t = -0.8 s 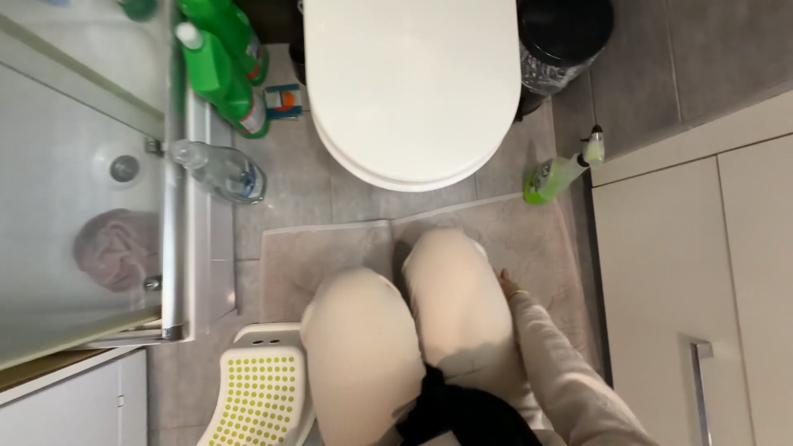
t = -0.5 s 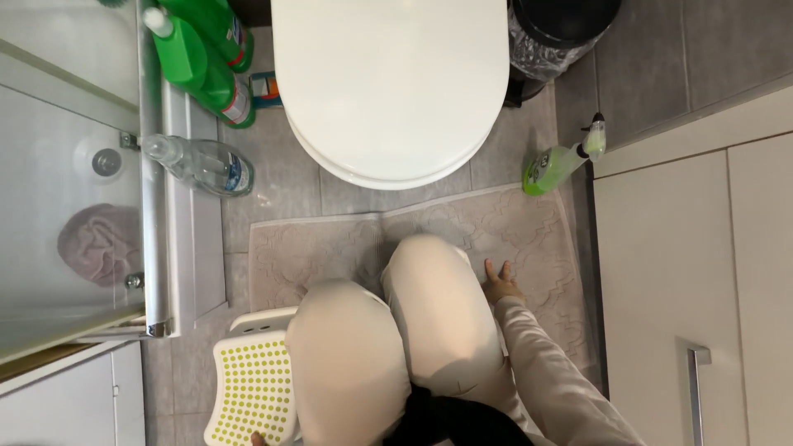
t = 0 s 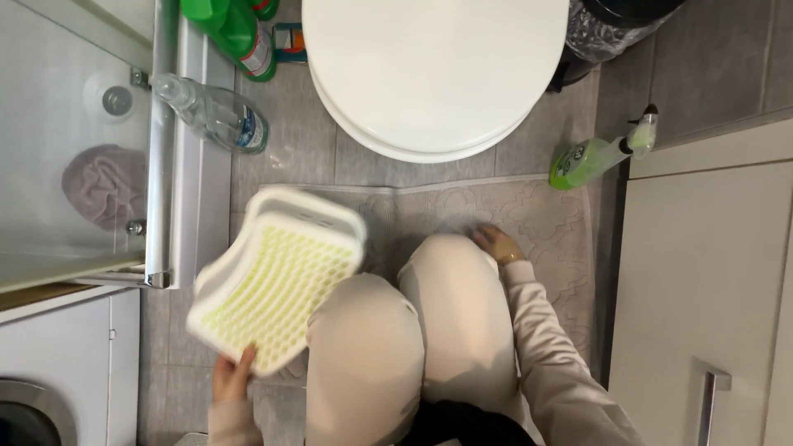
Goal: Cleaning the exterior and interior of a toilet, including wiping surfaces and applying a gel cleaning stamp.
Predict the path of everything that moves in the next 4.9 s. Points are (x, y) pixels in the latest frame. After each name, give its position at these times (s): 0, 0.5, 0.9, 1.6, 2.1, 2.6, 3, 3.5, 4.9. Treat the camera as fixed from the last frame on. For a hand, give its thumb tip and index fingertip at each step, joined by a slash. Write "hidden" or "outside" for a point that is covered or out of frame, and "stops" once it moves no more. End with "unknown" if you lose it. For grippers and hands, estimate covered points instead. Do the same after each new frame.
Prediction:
white step stool with green dots: (275, 285) (414, 206) (477, 174) stops
lime green spray bottle: (595, 157) (595, 157) (595, 157) (630, 128) (611, 120) (575, 115) (561, 104) (593, 188) hidden
clear plastic bottle with blue label: (217, 115) (217, 115) (217, 115) (286, 75) (281, 63) (298, 92) stops
left hand: (253, 349)/(246, 336) (366, 210)/(362, 206) (343, 186)/(334, 169) (287, 92)/(233, 69) (286, 97)/(234, 97) (487, 237)/(501, 189) (460, 241)/(497, 197) (533, 259)/(530, 197) unknown
right hand: (475, 239)/(477, 230) (472, 211)/(472, 201) (526, 183)/(546, 171) (631, 120)/(670, 102) (575, 156)/(597, 118) (553, 145)/(582, 108) (546, 140)/(591, 92) (594, 251)/(604, 202) unknown

